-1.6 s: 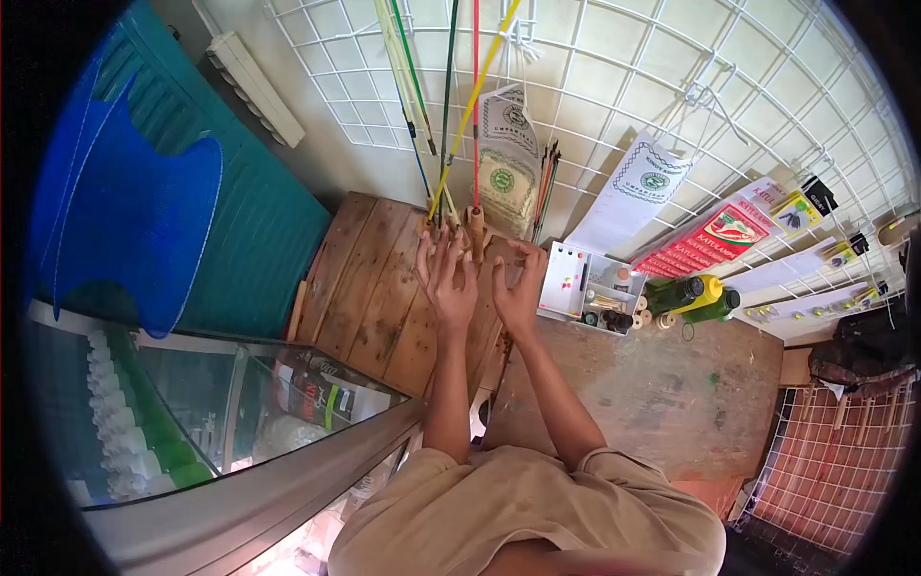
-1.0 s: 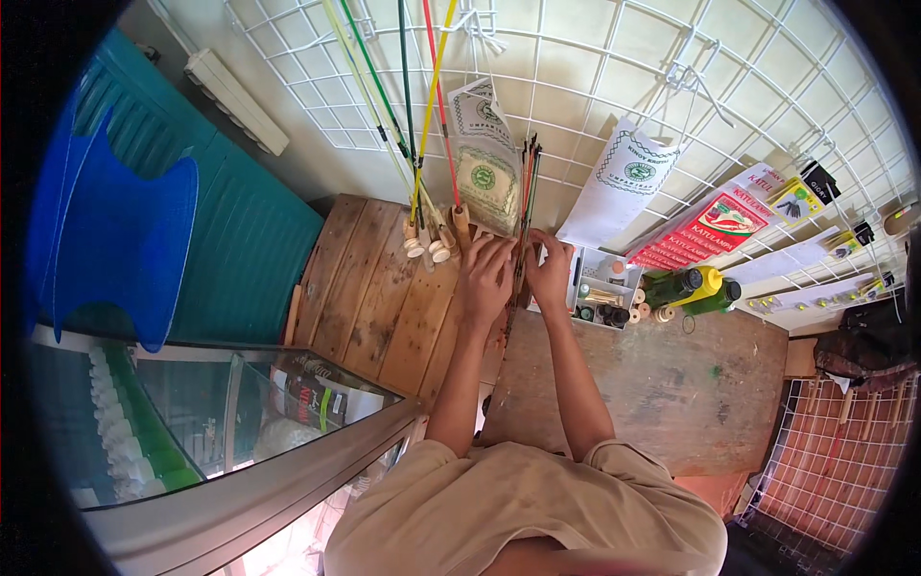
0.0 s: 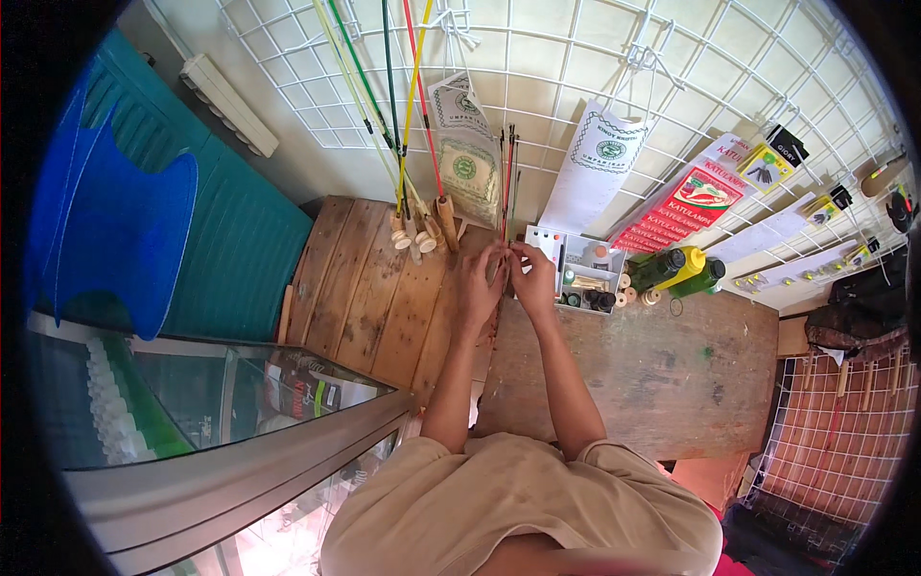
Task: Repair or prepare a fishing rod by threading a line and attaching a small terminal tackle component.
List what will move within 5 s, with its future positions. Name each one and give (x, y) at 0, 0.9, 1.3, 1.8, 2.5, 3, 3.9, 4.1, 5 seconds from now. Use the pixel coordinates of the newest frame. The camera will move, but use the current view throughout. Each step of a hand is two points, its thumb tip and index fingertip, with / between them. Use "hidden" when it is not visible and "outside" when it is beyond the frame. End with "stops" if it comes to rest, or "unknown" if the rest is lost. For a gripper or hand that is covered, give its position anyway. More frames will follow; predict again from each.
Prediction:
green fishing rod with wooden handle: (509, 202) (508, 203) (526, 166) (535, 154) (580, 155) (639, 178) (659, 209) (638, 200) (708, 215)
left hand: (500, 267)/(497, 245) (498, 256)/(506, 242) (505, 288)/(503, 272) (505, 273)/(507, 264) (516, 287)/(517, 280) (547, 279)/(550, 266) (615, 318)/(616, 307) (633, 329)/(636, 321) (672, 347)/(677, 341)
right hand: (510, 252)/(515, 244) (501, 284)/(497, 273) (507, 254)/(509, 245) (510, 285)/(510, 266) (532, 272)/(529, 259) (527, 300)/(526, 286) (635, 301)/(635, 277) (646, 324)/(643, 311) (682, 346)/(685, 334)

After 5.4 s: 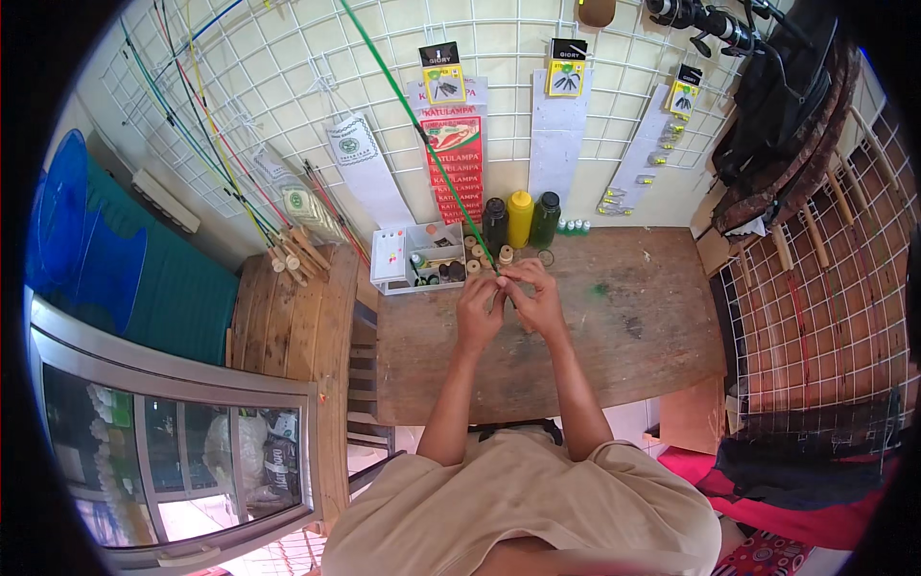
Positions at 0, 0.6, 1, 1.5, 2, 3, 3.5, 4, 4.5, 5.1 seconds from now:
green fishing rod with wooden handle: (436, 158) (533, 139) (580, 123) (613, 124) (605, 126) (582, 141) (578, 156) (577, 152) (586, 152) (586, 162)
left hand: (503, 291)/(501, 282) (533, 288)/(533, 279) (571, 278)/(571, 272) (585, 268)/(585, 263) (576, 268)/(577, 260) (566, 272)/(564, 265) (562, 281)/(560, 275) (558, 275)/(558, 267) (558, 275)/(555, 262) (545, 291)/(539, 278)
right hand: (500, 282)/(500, 271) (535, 280)/(537, 267) (576, 268)/(577, 256) (590, 260)/(590, 247) (584, 252)/(584, 239) (576, 258)/(574, 245) (570, 270)/(569, 261) (565, 264)/(564, 255) (566, 259)/(563, 248) (566, 272)/(567, 265)

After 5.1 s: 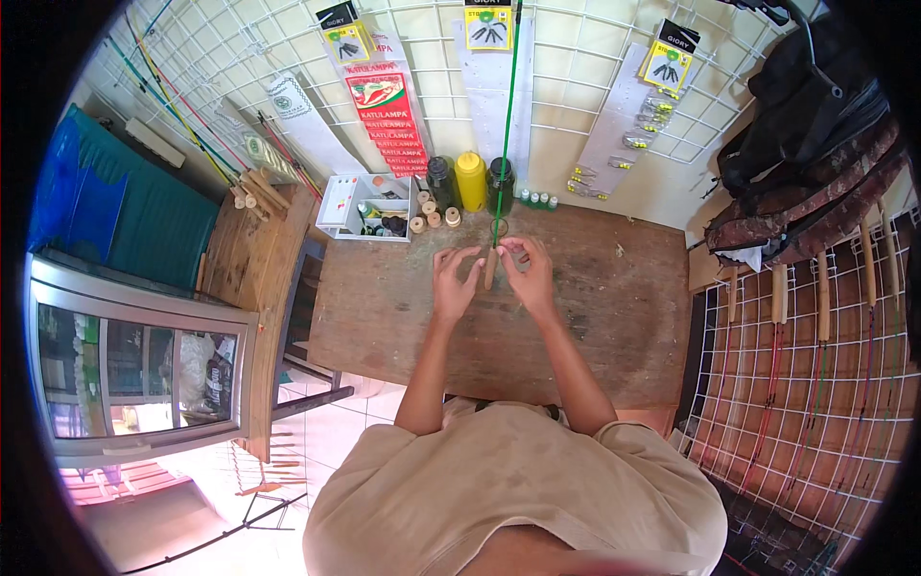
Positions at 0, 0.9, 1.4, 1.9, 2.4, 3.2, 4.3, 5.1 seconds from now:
green fishing rod with wooden handle: (508, 130) (506, 155) stops
small wooden spool of line: (452, 216) (452, 216) (457, 222) (455, 221) (435, 244) (458, 274) (525, 289) (528, 284)
left hand: (480, 264)/(476, 249) (427, 240)/(428, 230) (442, 235)/(447, 223) (442, 233)/(444, 219) (441, 256)/(438, 237) (465, 282)/(458, 262) (526, 296)/(519, 277) (526, 293)/(523, 273)
right hand: (501, 249)/(505, 242) (455, 235)/(462, 222) (465, 235)/(470, 212) (465, 229)/(466, 212) (450, 246)/(450, 239) (474, 277)/(475, 273) (542, 293)/(546, 284) (539, 288)/(537, 280)

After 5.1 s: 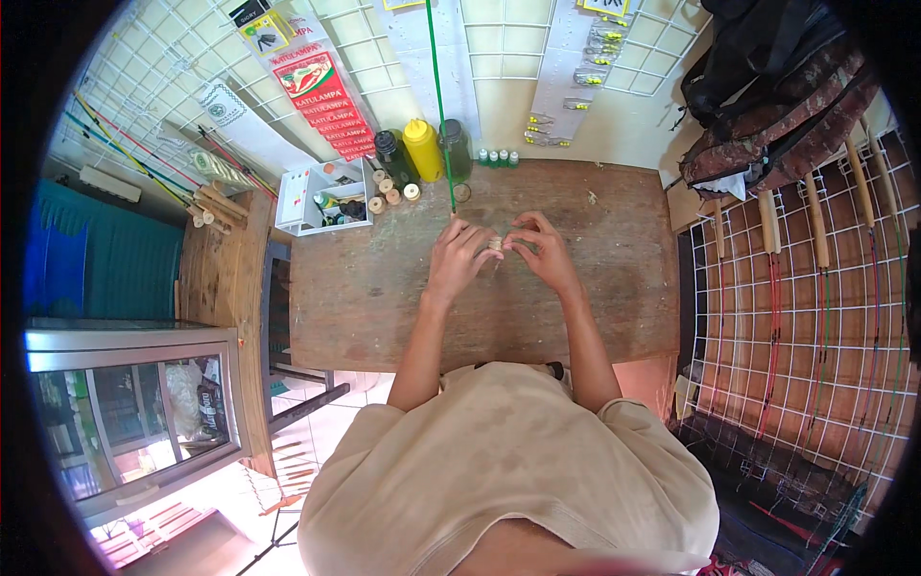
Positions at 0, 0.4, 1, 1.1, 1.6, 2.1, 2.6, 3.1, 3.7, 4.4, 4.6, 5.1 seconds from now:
left hand: (498, 255)/(491, 235) (500, 255)/(491, 235) (506, 245)/(497, 223) (507, 244)/(499, 223) (507, 255)/(503, 235) (492, 234)/(491, 223) (491, 228)/(488, 224) (487, 226)/(487, 226) (488, 225)/(488, 232) (510, 247)/(500, 234) (509, 247)/(500, 233) (506, 240)/(500, 228)
right hand: (510, 248)/(507, 240) (511, 245)/(512, 238) (516, 235)/(516, 230) (518, 234)/(518, 231) (529, 228)/(528, 229) (519, 231)/(522, 232) (506, 238)/(509, 223) (517, 233)/(515, 226) (536, 217)/(531, 217) (527, 223)/(527, 213) (522, 235)/(518, 216) (513, 245)/(510, 228)

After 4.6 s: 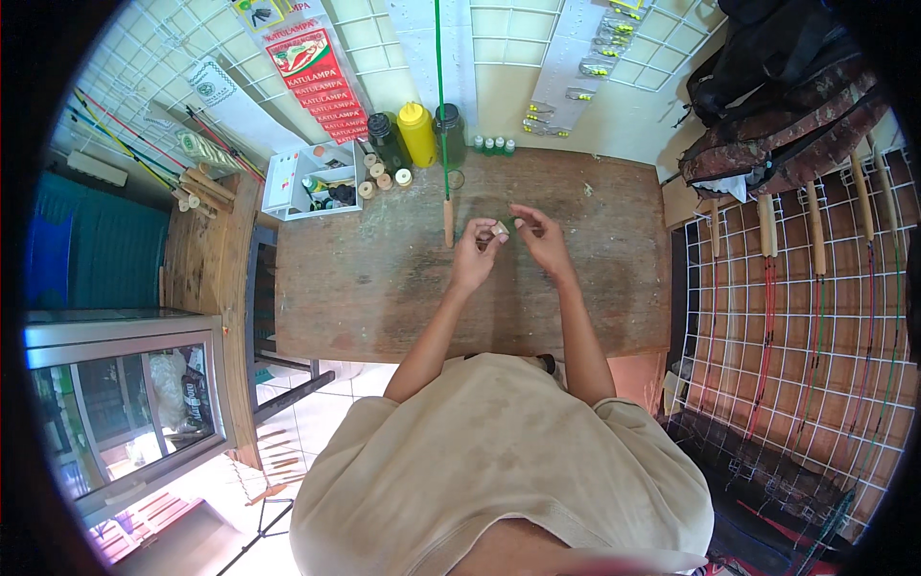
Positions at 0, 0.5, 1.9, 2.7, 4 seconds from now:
left hand: (503, 236)/(494, 222) (500, 229)/(494, 217) (506, 234)/(501, 221) (496, 236)/(495, 219) (519, 210)/(517, 198)
right hand: (516, 225)/(514, 205) (508, 234)/(505, 217) (543, 205)/(540, 204) (574, 193)/(573, 194) (527, 203)/(527, 203)

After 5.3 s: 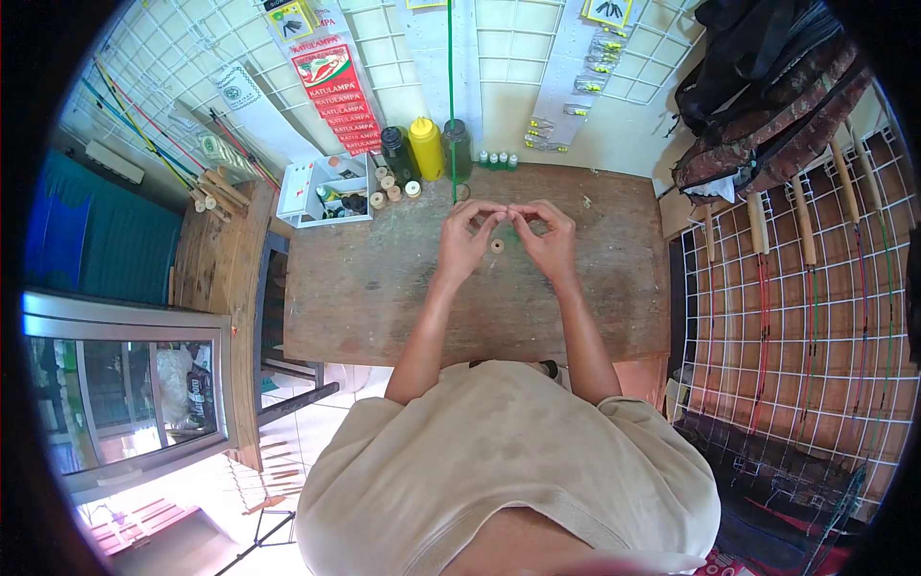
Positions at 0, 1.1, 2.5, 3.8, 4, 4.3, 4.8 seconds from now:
green fishing rod with wooden handle: (452, 104) (452, 104) (455, 74) (457, 70) (458, 68) (449, 62) (438, 32)
left hand: (504, 218)/(500, 208) (462, 204)/(459, 196) (455, 165)/(454, 155) (454, 158)/(454, 150) (454, 158)/(454, 149) (447, 150)/(444, 143) (442, 119)/(436, 114)
right hand: (514, 216)/(514, 206) (483, 215)/(485, 204) (463, 169)/(465, 162) (464, 164)/(467, 155) (462, 166)/(466, 154) (459, 162)/(463, 148) (446, 140)/(458, 119)

